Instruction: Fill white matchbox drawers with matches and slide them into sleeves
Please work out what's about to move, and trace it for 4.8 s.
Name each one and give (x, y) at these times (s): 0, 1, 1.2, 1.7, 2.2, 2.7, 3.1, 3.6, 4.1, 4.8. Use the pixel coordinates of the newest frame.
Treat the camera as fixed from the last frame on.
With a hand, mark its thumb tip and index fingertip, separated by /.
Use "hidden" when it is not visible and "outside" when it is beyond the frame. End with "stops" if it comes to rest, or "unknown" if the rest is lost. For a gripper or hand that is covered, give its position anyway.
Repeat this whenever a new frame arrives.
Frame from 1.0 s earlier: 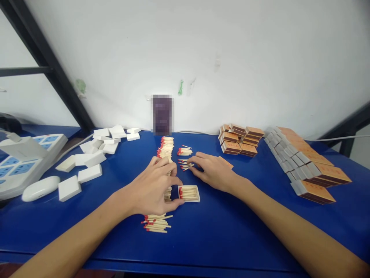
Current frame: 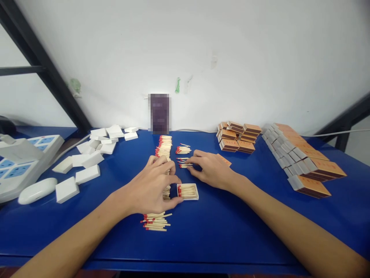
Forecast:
small bunch of red-tipped matches: (184, 163) (187, 165) (187, 165) (187, 163) (186, 166) (188, 170) (191, 171) (193, 171) (193, 171) (191, 176)
left hand: (183, 201)/(180, 187) (183, 200)/(179, 188) (183, 202)/(179, 188) (183, 201)/(179, 187) (183, 201)/(180, 187) (182, 200)/(179, 187) (182, 200)/(179, 188) (182, 200)/(179, 188) (181, 200)/(179, 187) (180, 193)/(178, 183)
right hand: (190, 167)/(187, 166) (187, 152)/(187, 155) (185, 153)/(187, 156) (187, 155)/(190, 160) (187, 161)/(187, 163) (188, 170)/(189, 173) (192, 170)/(189, 174) (193, 171)/(191, 173) (194, 172)/(192, 173) (195, 178)/(192, 178)

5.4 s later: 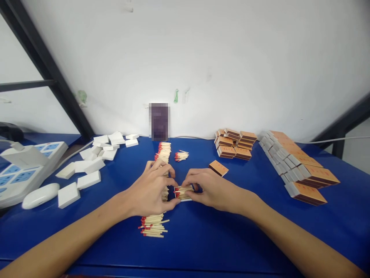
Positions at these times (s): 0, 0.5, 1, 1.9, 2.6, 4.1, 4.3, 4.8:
right hand: (185, 191)/(182, 193) (184, 191)/(186, 194) (183, 190)/(185, 194) (194, 192)/(192, 192) (189, 192)/(190, 195) (183, 159)/(181, 159) (182, 161)/(182, 163) (186, 169)/(186, 170)

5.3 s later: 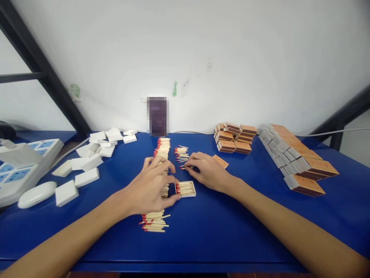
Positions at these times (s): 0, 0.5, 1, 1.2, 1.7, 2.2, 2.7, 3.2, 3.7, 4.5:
small bunch of red-tipped matches: (184, 164) (184, 162) (184, 164) (183, 165) (183, 164) (183, 164) (183, 164) (184, 164) (184, 164) (189, 172)
right hand: (187, 168)/(185, 168) (186, 163)/(183, 159) (187, 166)/(185, 165) (189, 166)/(184, 164) (188, 167)/(184, 167) (188, 168)/(181, 167) (186, 167)/(185, 169) (186, 167)/(186, 169) (184, 166)/(183, 163) (191, 171)/(194, 172)

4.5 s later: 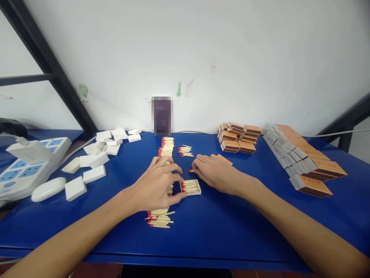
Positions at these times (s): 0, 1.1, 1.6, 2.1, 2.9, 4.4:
orange matchbox sleeve: (225, 161) (225, 161) (225, 161) (225, 161) (225, 161) (199, 185)
small bunch of red-tipped matches: (193, 171) (187, 184) hidden hidden hidden hidden
left hand: (187, 195)/(184, 185) (186, 194)/(183, 184) (186, 194)/(183, 185) (185, 195)/(183, 185) (184, 194)/(183, 185) (190, 203)/(190, 189)
right hand: (195, 170)/(198, 171) (193, 191)/(194, 194) (193, 189)/(196, 196) (191, 188)/(195, 193) (197, 185)/(201, 186) (212, 188)/(196, 182)

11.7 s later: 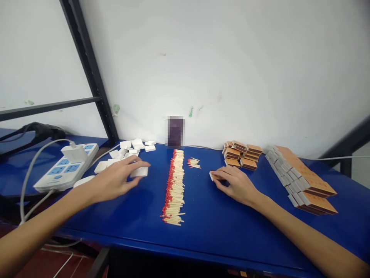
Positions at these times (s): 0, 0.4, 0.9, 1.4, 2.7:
empty white matchbox drawer: (139, 171) (205, 196) (196, 191) stops
small pile of loose matches: (194, 163) (194, 163) (194, 163) hidden (198, 175)
left hand: (140, 176)/(150, 167) (201, 201)/(213, 191) (193, 183)/(193, 182) (177, 165)/(177, 166) (185, 178)/(194, 185)
right hand: (215, 179)/(211, 175) (218, 176)/(213, 173) (204, 169)/(201, 163) unknown

